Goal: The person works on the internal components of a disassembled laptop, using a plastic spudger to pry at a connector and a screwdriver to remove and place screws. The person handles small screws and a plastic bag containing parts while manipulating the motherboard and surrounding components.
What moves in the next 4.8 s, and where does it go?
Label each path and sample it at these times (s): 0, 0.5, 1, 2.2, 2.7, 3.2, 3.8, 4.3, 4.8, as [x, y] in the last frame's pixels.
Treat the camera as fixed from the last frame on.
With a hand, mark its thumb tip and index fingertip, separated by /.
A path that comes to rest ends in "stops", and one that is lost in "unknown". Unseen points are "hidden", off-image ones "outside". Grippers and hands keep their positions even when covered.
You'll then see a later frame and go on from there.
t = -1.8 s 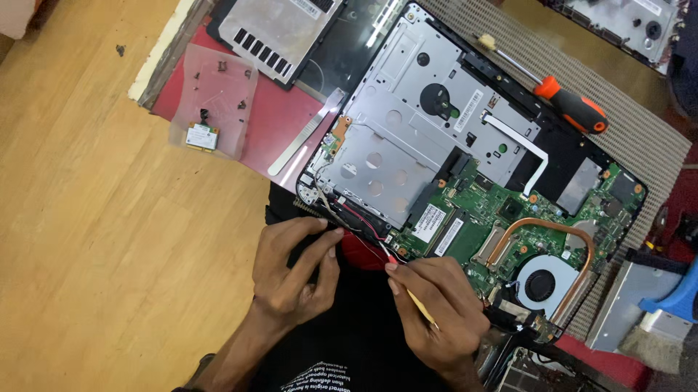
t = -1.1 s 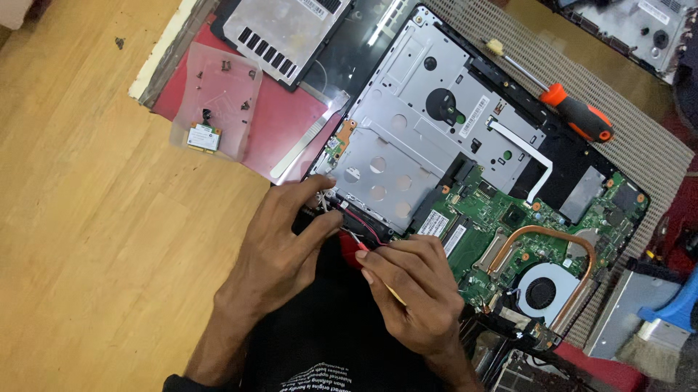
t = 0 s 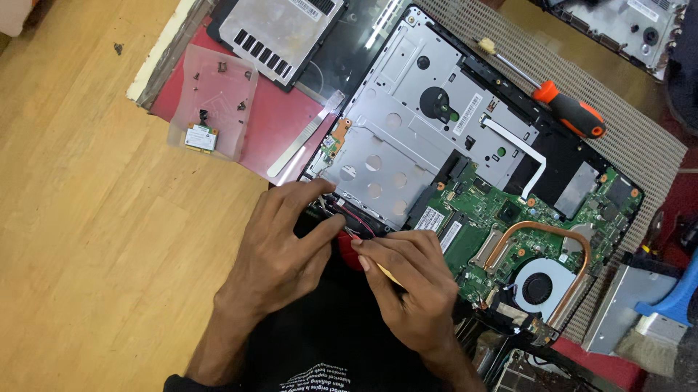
left hand: [322, 229]/[338, 223] [322, 228]/[335, 225] [317, 224]/[337, 225] [332, 221]/[338, 212] [325, 229]/[337, 222] [331, 223]/[338, 229] [329, 219]/[335, 226] [338, 216]/[338, 232] [333, 214]/[336, 223]

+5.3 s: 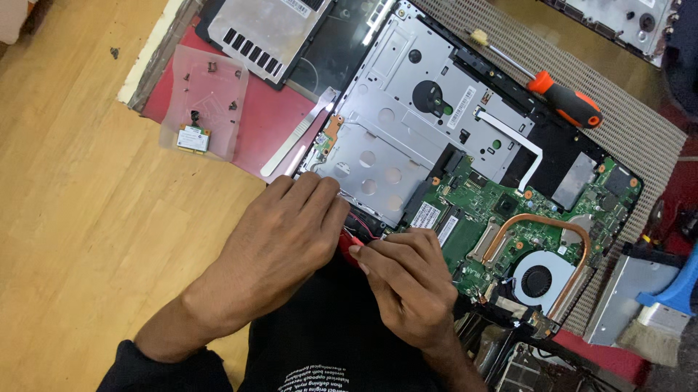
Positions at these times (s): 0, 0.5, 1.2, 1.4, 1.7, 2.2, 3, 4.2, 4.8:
small red and yellow screwdriver: [372, 258] [372, 257] [372, 255] [373, 257] [370, 255] [369, 255] [368, 252] [375, 264] [394, 283]
left hand: [322, 219]/[327, 223] [317, 219]/[327, 222] [329, 219]/[331, 220] [309, 224]/[327, 225] [319, 221]/[329, 222] [324, 225]/[330, 218] [324, 217]/[329, 226] [307, 241]/[334, 224] [301, 225]/[311, 215]
right hand: [364, 264]/[356, 257] [362, 262]/[355, 256] [365, 262]/[355, 256] [363, 262]/[356, 257] [364, 260]/[354, 254] [362, 260]/[353, 249] [360, 258]/[352, 249] [365, 264]/[367, 262] [381, 275]/[388, 273]

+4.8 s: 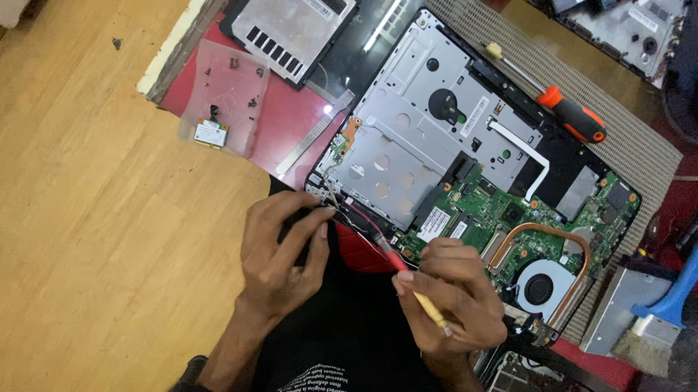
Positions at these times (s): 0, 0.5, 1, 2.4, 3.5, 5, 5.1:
small red and yellow screwdriver: [412, 285] [381, 253] [377, 250] [381, 248] [378, 248] [372, 251] [371, 250]
left hand: [319, 225]/[329, 215] [319, 222]/[339, 206] [306, 211]/[330, 200] [304, 211]/[335, 199] [307, 213]/[333, 201] [300, 215]/[335, 206] [298, 215]/[335, 207]
right hand: [399, 277]/[407, 276] [367, 251]/[368, 241] [368, 248]/[362, 240] [376, 246]/[362, 245] [380, 247]/[358, 246] [373, 251]/[353, 253] [372, 252]/[353, 252]

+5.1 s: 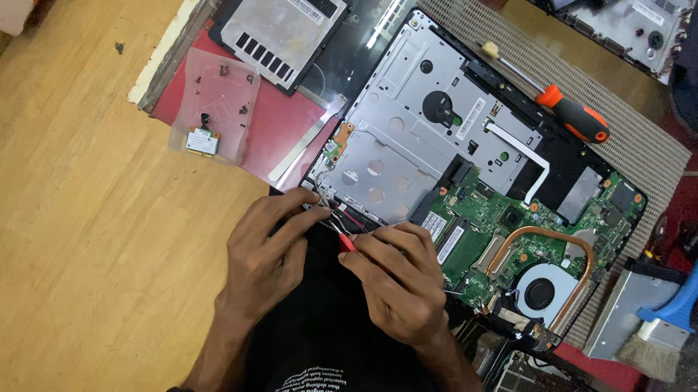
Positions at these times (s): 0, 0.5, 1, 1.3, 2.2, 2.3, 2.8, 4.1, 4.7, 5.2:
small red and yellow screwdriver: [362, 260] [368, 254] [370, 256] [367, 253] [362, 252] [361, 251] [363, 249] [371, 242] [367, 251] [372, 247]
left hand: [289, 224]/[325, 216] [289, 227]/[326, 209] [286, 225]/[320, 213] [288, 222]/[323, 208] [294, 211]/[321, 191] [289, 211]/[319, 191] [307, 212]/[326, 199] [301, 227]/[331, 205] [287, 219]/[325, 192] [286, 204]/[317, 189]
right hand: [362, 262]/[343, 261] [363, 254]/[350, 256] [372, 256]/[354, 257] [369, 255]/[349, 253] [364, 252]/[345, 253] [364, 252]/[346, 252] [362, 251]/[347, 248] [367, 236]/[352, 217] [366, 237]/[336, 216] [368, 239]/[341, 207]

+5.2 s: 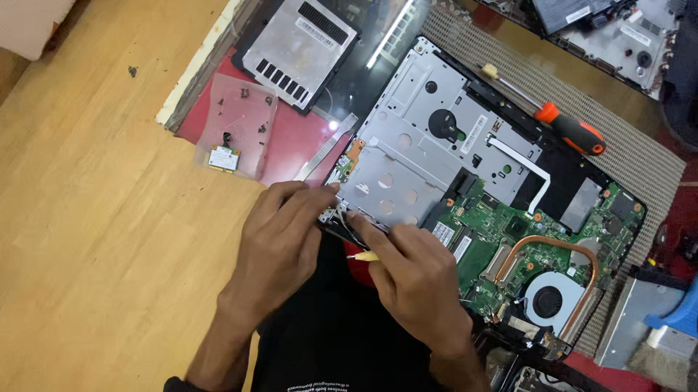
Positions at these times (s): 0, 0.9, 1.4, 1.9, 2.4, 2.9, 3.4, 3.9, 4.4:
small red and yellow screwdriver: [385, 256] [382, 261] [390, 265] [387, 268] [392, 264] [389, 267] [389, 272] [396, 275] outside
thin gray laptop wire: [349, 232] [345, 226] [352, 232] [352, 227] [352, 223] [354, 220] [355, 223] [360, 235] [365, 248]
left hand: [304, 215]/[333, 200] [306, 211]/[334, 198] [312, 219]/[333, 204] [322, 229]/[351, 206] [325, 219]/[344, 210] [330, 216]/[349, 210] [329, 217]/[358, 208] [338, 216]/[353, 211] [322, 222]/[348, 207]
right hand: [381, 248]/[356, 218] [370, 248]/[347, 215] [370, 249]/[356, 222] [368, 254]/[351, 225] [370, 251]/[356, 224] [373, 248]/[354, 224] [375, 254]/[359, 229] [381, 257]/[363, 237] outside/[583, 387]

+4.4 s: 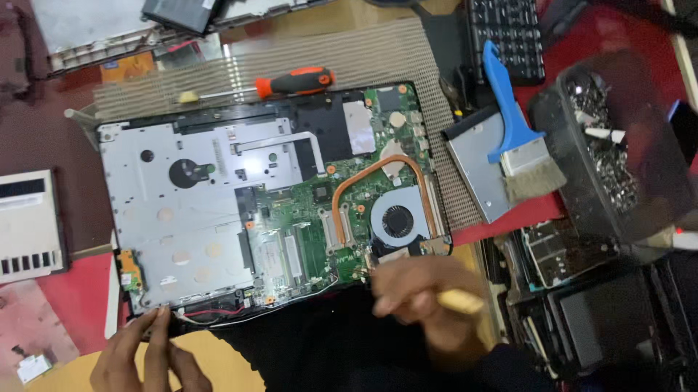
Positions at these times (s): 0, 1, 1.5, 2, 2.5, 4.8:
small red and yellow screwdriver: [438, 296] [481, 206] [483, 206] [461, 201] hidden hidden
right hand: [421, 308]/[380, 313] [472, 191]/[468, 183] [478, 196]/[474, 191] [455, 200]/[462, 180] [355, 142]/[334, 117] [333, 267]/[333, 267]

